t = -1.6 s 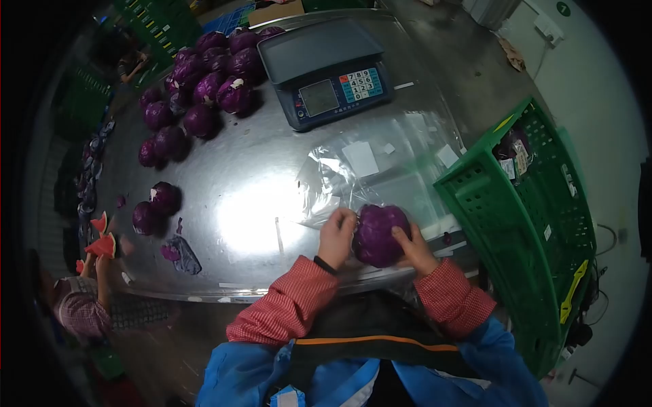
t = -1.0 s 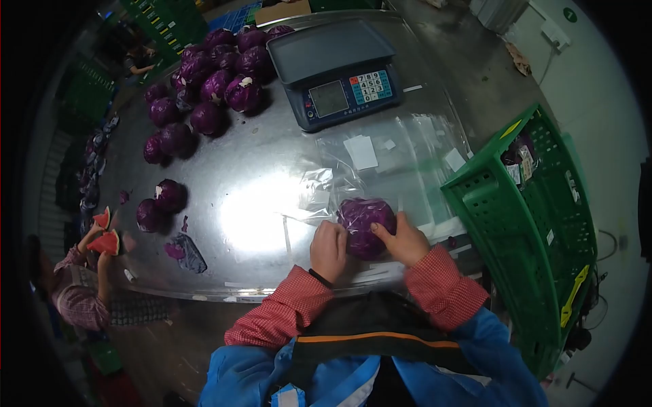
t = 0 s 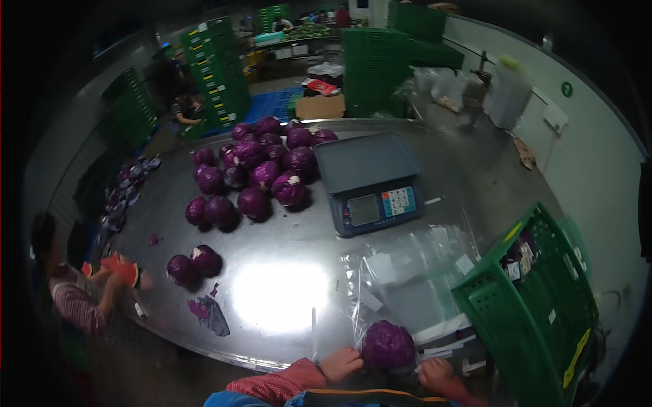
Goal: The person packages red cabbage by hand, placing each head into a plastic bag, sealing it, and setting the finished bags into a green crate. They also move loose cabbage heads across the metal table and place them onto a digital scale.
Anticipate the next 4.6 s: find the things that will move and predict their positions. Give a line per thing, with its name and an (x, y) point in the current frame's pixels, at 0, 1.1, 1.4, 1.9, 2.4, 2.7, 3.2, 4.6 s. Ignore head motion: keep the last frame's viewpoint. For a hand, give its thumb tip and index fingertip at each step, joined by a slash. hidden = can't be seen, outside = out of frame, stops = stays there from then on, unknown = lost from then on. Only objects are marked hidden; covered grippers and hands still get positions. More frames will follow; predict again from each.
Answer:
red cabbage: (387, 346) (329, 328) (348, 343) (348, 343) (348, 343) (348, 343) (348, 343) (333, 327)
clear plastic bag: (385, 331) (347, 342) (361, 358) (357, 357) (360, 366) (358, 375) (357, 373) (333, 336)
left hand: (357, 369)/(359, 363) (363, 334)/(357, 330) (312, 370)/(324, 375) (361, 372)/(363, 382) (350, 387)/(350, 394) (337, 397)/(340, 403) (339, 397)/(341, 402) (278, 321)/(281, 329)
right hand: (421, 372)/(427, 368) (387, 362)/(385, 366) (396, 372)/(396, 374) (378, 392)/(382, 389) (392, 386)/(395, 387) (395, 403)/(404, 398) outside (384, 303)/(382, 309)

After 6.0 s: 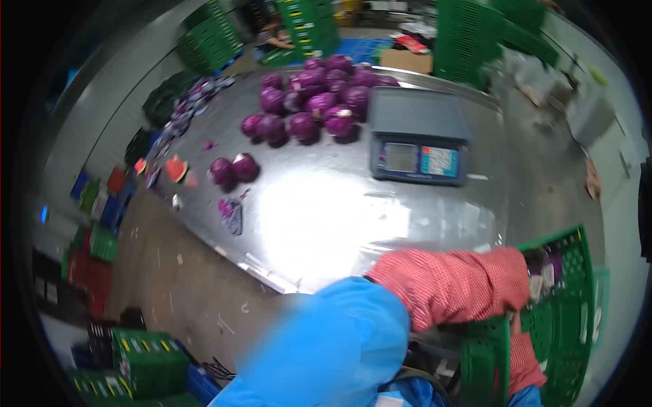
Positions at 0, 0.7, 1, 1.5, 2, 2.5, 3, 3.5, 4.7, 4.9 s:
red cabbage: (222, 172) (221, 171) (224, 189) (280, 198) (425, 353) (412, 358) (403, 332) (387, 341) (379, 264) (368, 263)
clear plastic bag: hidden hidden hidden hidden (405, 265) (402, 266) (402, 254) (403, 266) (379, 269) (361, 285)
left hand: (519, 303)/(520, 299) (215, 159)/(213, 163) (208, 175)/(213, 180) (264, 205)/(259, 182) (367, 287)/(376, 264) (381, 298)/(388, 280) (385, 279)/(383, 274) (382, 276)/(380, 274) (347, 236)/(350, 241) (340, 232)/(343, 236)
right hand: (514, 303)/(506, 298) (317, 206)/(325, 206) (253, 184)/(260, 195) (307, 182)/(294, 192) (447, 354)/(430, 338) (433, 349)/(413, 335) (429, 324)/(404, 313) (416, 339)/(399, 324) (419, 278)/(416, 286) (394, 295)/(395, 306)

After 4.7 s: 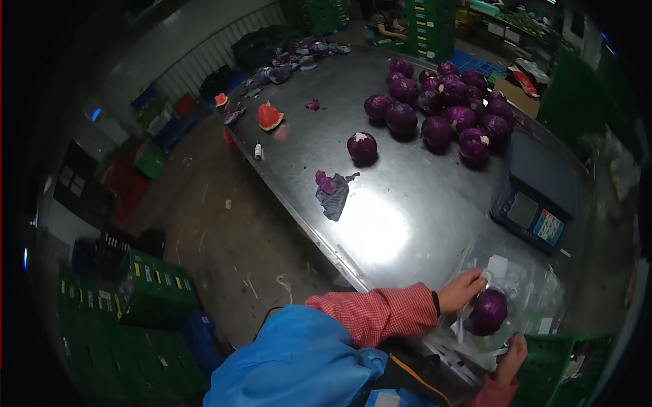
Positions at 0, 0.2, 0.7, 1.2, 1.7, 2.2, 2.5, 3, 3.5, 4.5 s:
red cabbage: (487, 311) (479, 307) (457, 296) stops
clear plastic bag: (484, 315) (472, 329) (454, 326) (453, 330) (447, 329) (452, 326) (453, 324) (451, 327) (449, 327) (445, 321)
left hand: (484, 281)/(480, 284) (498, 283)/(494, 285) (358, 294)/(357, 281) (420, 348)/(413, 351) (403, 322)/(402, 333) (418, 338)/(415, 343) (416, 330)/(410, 341) (409, 340)/(403, 346) (405, 339)/(401, 345) (385, 317)/(386, 319)
right hand: (513, 335)/(506, 341) (497, 347)/(491, 356) (472, 377)/(464, 386) (465, 381)/(460, 390) (470, 377)/(463, 381) (426, 392)/(452, 383) (410, 371)/(413, 368) (407, 369)/(415, 366) (396, 368)/(402, 363) outside

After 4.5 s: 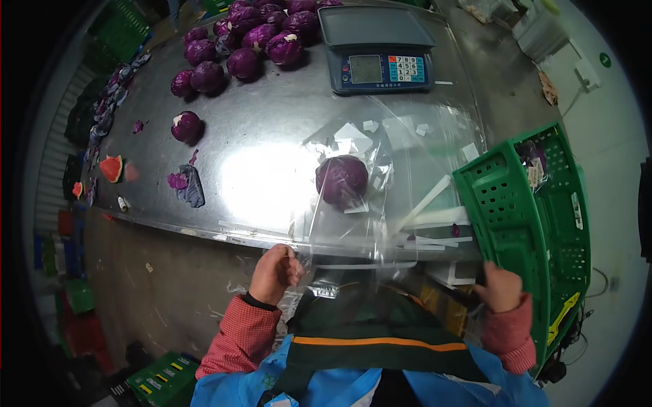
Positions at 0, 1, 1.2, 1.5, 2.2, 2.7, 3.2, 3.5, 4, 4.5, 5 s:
red cabbage: (341, 180) (337, 182) (338, 180) (451, 140) hidden hidden hidden hidden hidden hidden hidden
clear plastic bag: (346, 214) (337, 191) (338, 186) (435, 150) hidden hidden hidden hidden hidden hidden hidden
red cabbage: (285, 49) (285, 49) (285, 49) (285, 49) (285, 49) (285, 49) (291, 50) (313, 72) (442, 176) (423, 242) (388, 220)
clear plastic bag: hidden hidden hidden hidden hidden hidden hidden hidden (346, 158) (351, 168) (367, 162)
left hand: (286, 252)/(289, 254) (303, 182)/(301, 192) (315, 176)/(313, 173) (397, 141)/(407, 131) (562, 203)/(557, 200) (304, 80)/(293, 64) (282, 45)/(268, 38) (284, 51)/(279, 46) (340, 181)/(342, 151) (355, 201)/(352, 192) (355, 187)/(355, 189)
right hand: (483, 284)/(489, 270) (374, 179)/(376, 189) (370, 178)/(371, 176) (466, 183)/(479, 150) (552, 208)/(541, 211) (530, 124)/(532, 117) (306, 41)/(313, 62) (316, 42)/(300, 60) (471, 146)/(438, 137) (459, 218)/(427, 211) (418, 195)/(393, 195)

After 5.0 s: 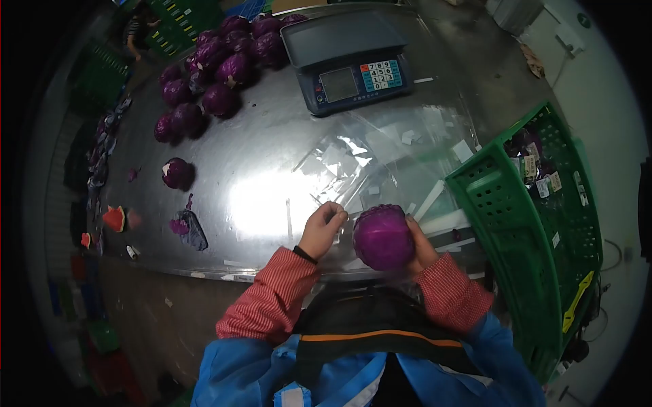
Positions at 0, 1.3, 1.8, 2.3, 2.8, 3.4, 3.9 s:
red cabbage: (384, 238) (337, 209) (346, 216) stops
clear plastic bag: (351, 188) (347, 215) (356, 233) (358, 242) (350, 240) (355, 237) (350, 223)
left hand: (344, 215)/(344, 217) (306, 202)/(308, 202) (317, 266)/(341, 278) (327, 279)/(333, 283) (328, 279)/(333, 285) (315, 284)/(305, 274) (303, 257)/(301, 256)
right hand: (408, 214)/(384, 216) (388, 225)/(398, 231) (413, 253)/(418, 258) (414, 269)/(423, 260) (351, 305)/(354, 298) (457, 282)/(459, 265) (402, 231)/(400, 227)

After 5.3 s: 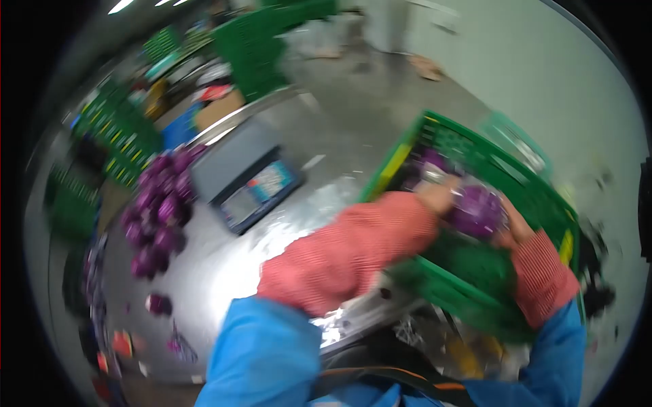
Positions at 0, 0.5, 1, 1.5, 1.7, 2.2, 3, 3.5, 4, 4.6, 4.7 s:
red cabbage: (476, 211) (447, 223) stops
clear plastic bag: (473, 208) (444, 221) stops
red cabbage: (168, 240) (168, 240) (168, 240) (186, 245) (182, 246) (300, 282) (334, 336) (292, 331) (263, 293) (236, 295) (236, 295)
left hand: (462, 185)/(460, 191) (310, 283)/(294, 258) (185, 243)/(168, 238) (167, 244)/(171, 241) (175, 249)/(169, 242) (269, 316)/(256, 291) (283, 318)/(277, 307) (273, 303)/(273, 302) (254, 302)/(256, 303) (220, 328)/(230, 331) (237, 338)/(257, 343)
right hand: (499, 191)/(480, 191) (480, 193)/(485, 191) (244, 256)/(242, 246) (177, 231)/(191, 241) (179, 223)/(176, 241) (315, 256)/(299, 261) (356, 315)/(336, 316) (306, 309)/(295, 311) (295, 283)/(302, 267) (315, 311)/(323, 314) (312, 316)/(320, 315)

